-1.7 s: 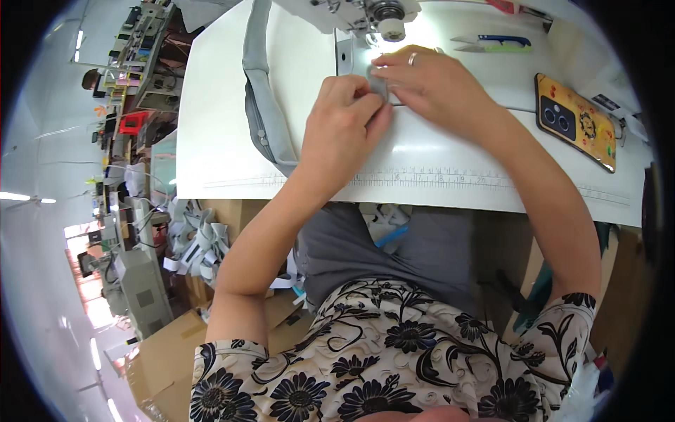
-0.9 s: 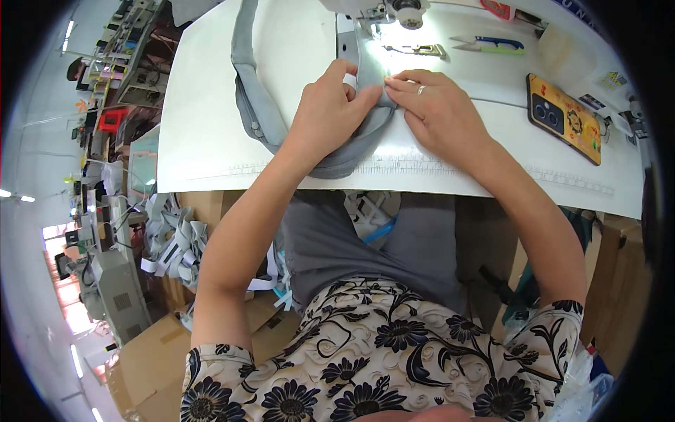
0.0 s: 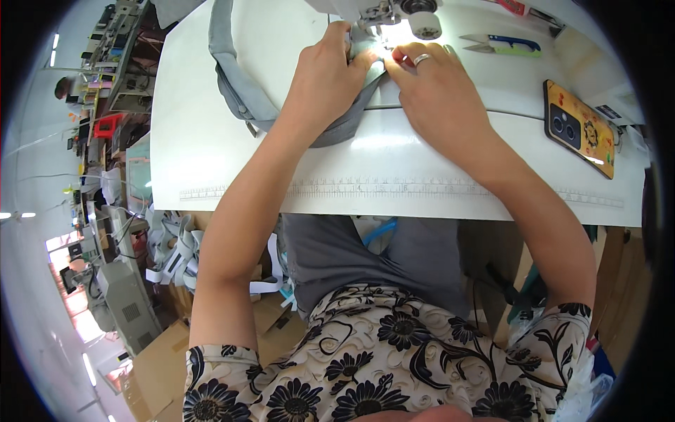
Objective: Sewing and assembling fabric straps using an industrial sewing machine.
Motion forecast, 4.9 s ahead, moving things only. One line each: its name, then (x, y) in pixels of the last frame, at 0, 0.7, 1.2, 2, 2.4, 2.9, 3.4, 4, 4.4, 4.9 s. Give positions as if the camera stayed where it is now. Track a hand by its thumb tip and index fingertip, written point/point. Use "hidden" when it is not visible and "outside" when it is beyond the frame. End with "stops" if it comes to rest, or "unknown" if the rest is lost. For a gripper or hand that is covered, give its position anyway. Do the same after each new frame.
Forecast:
gray fabric belt loop with zip pouch: (249, 102) (319, 47) outside hidden hidden hidden hidden hidden hidden hidden
gray fabric belt with white lining and zip pouch: hidden hidden hidden hidden (178, 176) (168, 191) (98, 216) (262, 103) (343, 75) (368, 97)
left hand: (375, 57)/(345, 34) (323, 78)/(311, 59) outside (192, 225)/(192, 222) (183, 193)/(181, 194) (154, 177)/(155, 185) (60, 221)/(60, 212) (400, 170)/(400, 168) (302, 108)/(286, 75) (285, 86)/(296, 48)
right hand: (409, 82)/(400, 68) (469, 89)/(459, 68) (451, 140)/(440, 129) (483, 82)/(473, 60) (336, 151)/(316, 107) (334, 154)/(316, 110) (326, 137)/(302, 107) (348, 90)/(350, 86) (448, 60)/(421, 82) (468, 162)/(471, 147)

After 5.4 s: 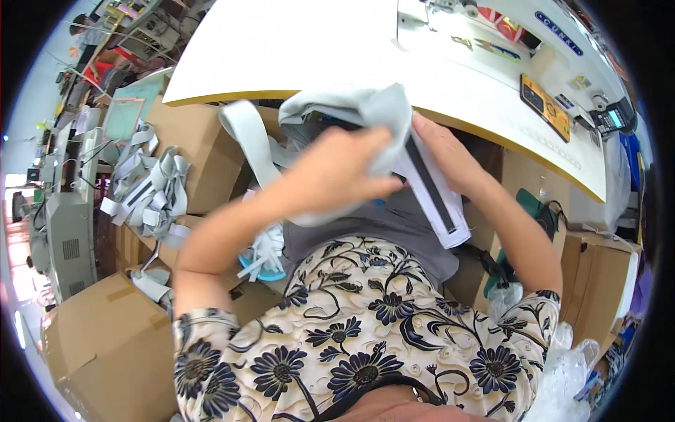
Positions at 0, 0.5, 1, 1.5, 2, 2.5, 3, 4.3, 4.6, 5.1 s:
gray fabric belt with white lining and zip pouch: (380, 116) (366, 96) (368, 86) (372, 115) (386, 123) (390, 108) (386, 115) (403, 86) (403, 77) (403, 70)
left hand: (390, 177)/(376, 151) (313, 81)/(361, 90) (361, 34)/(359, 33) (376, 125)/(365, 108) (386, 137)/(382, 131) (385, 117)/(378, 116) (377, 126)/(377, 120) (403, 80)/(374, 81) (412, 53)/(386, 55) (414, 42)/(397, 40)
right hand: (408, 120)/(392, 133) (384, 109)/(355, 91) (376, 134)/(377, 151) (376, 201)/(388, 214) (395, 146)/(397, 135) (405, 133)/(402, 133) (390, 155)/(394, 159) (422, 140)/(411, 114) (430, 105)/(420, 86) (432, 90)/(422, 72)

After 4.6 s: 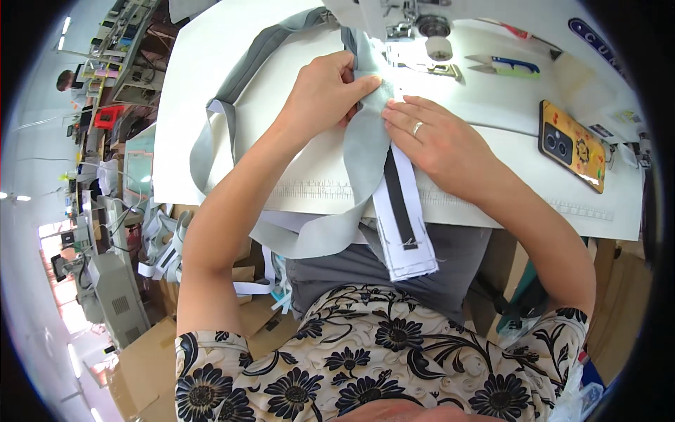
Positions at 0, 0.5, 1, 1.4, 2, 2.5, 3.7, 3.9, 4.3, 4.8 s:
gray fabric belt with white lining and zip pouch: (367, 127) (369, 113) (369, 107) (339, 133) (368, 147) (375, 143) (388, 166) (388, 165) (379, 167) (378, 181)
left hand: (378, 82)/(350, 94) (380, 63)/(362, 63) (370, 74)/(354, 75) (326, 207)/(315, 182) (356, 230)/(371, 206) (365, 224)/(378, 206) (393, 98)/(395, 82) (391, 92)/(394, 78) (382, 110)/(381, 92) (376, 145)/(382, 118)
right hand: (409, 144)/(393, 123) (411, 121)/(394, 102) (413, 104)/(406, 91) (392, 183)/(388, 158) (384, 193)/(376, 180) (408, 197)/(397, 171) (426, 238)/(419, 213) (426, 233)/(418, 207) (416, 195)/(417, 174) (391, 218)/(387, 210)

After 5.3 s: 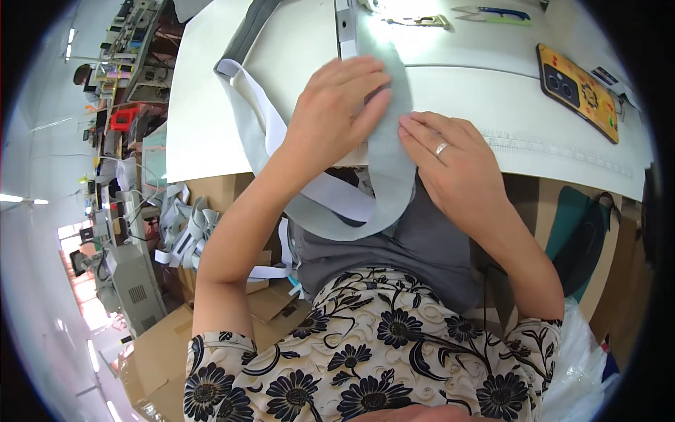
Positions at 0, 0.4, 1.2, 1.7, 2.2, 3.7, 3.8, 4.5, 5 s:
gray fabric belt with white lining and zip pouch: (390, 153) (385, 153) (375, 79) (378, 90) (378, 123) (346, 100) (351, 101) (356, 97) (359, 108)
left hand: (384, 101)/(386, 78) (381, 86)/(382, 66) (379, 115)/(371, 91) (381, 149)/(390, 126) (382, 76)/(382, 55) (317, 164)/(324, 157) (333, 167)/(340, 159) (337, 176)/(327, 173) (335, 164)/(333, 149)
right hand: (423, 163)/(410, 134) (428, 154)/(412, 121) (415, 128)/(404, 110) (421, 97)/(408, 82) (421, 82)/(404, 68) (372, 217)/(359, 204) (381, 218)/(372, 207) (352, 181)/(350, 163) (372, 179)/(362, 164)

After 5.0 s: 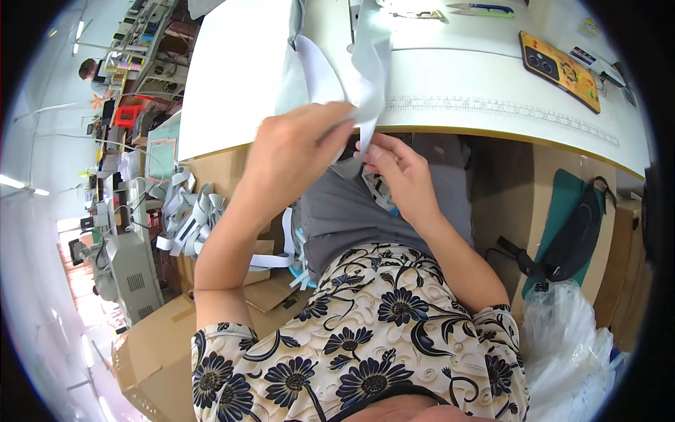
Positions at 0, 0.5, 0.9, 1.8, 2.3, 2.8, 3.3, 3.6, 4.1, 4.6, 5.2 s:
gray fabric belt with white lining and zip pouch: (367, 84) (373, 91) (383, 102) (391, 87) (387, 96) (388, 123) (385, 122) (370, 105) (337, 75) (413, 106) (400, 102)
left hand: (346, 126)/(344, 115) (351, 152)/(345, 137) (387, 171)/(373, 171) (386, 122)/(368, 133) (374, 51)/(362, 57) (394, 87)/(397, 67) (393, 87)/(400, 60) (379, 65)/(383, 42) (244, 115)/(233, 123) (377, 194)/(372, 175) (391, 169)/(391, 169)
right hand: (378, 151)/(368, 140) (394, 158)/(387, 146) (398, 157)/(390, 145) (422, 159)/(411, 137) (422, 166)/(415, 152) (425, 179)/(418, 165) (427, 158)/(417, 132) (416, 99)/(404, 81) (410, 57)/(406, 50) (412, 166)/(401, 159) (421, 151)/(414, 138)

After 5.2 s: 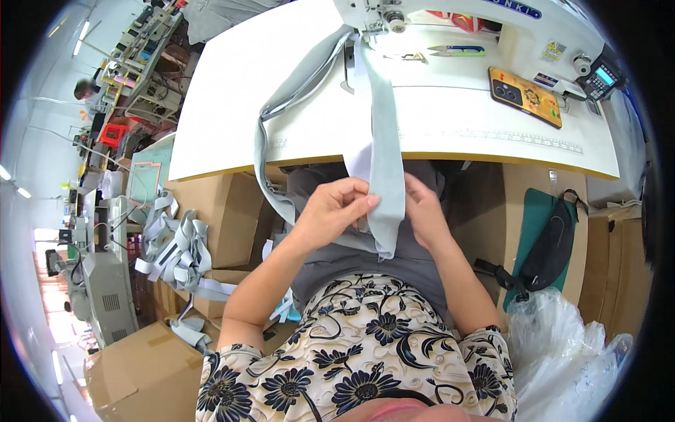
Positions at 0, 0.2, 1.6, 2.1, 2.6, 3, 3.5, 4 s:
gray fabric belt with white lining and zip pouch: (384, 137) (388, 141) (376, 148) (372, 151) (369, 157) (364, 130) (364, 144) (379, 150)
left hand: (375, 197)/(375, 198) (381, 205)/(378, 209) (357, 198)/(349, 202) (376, 105)/(379, 81) (376, 125)/(380, 99) (367, 80)/(366, 62) (350, 229)/(352, 223) (371, 205)/(365, 195)
right hand: (401, 182)/(395, 170) (381, 196)/(372, 189) (403, 206)/(391, 190) (403, 227)/(394, 213) (404, 209)/(394, 189) (402, 131)/(392, 119) (410, 130)/(412, 127) (386, 199)/(386, 204)

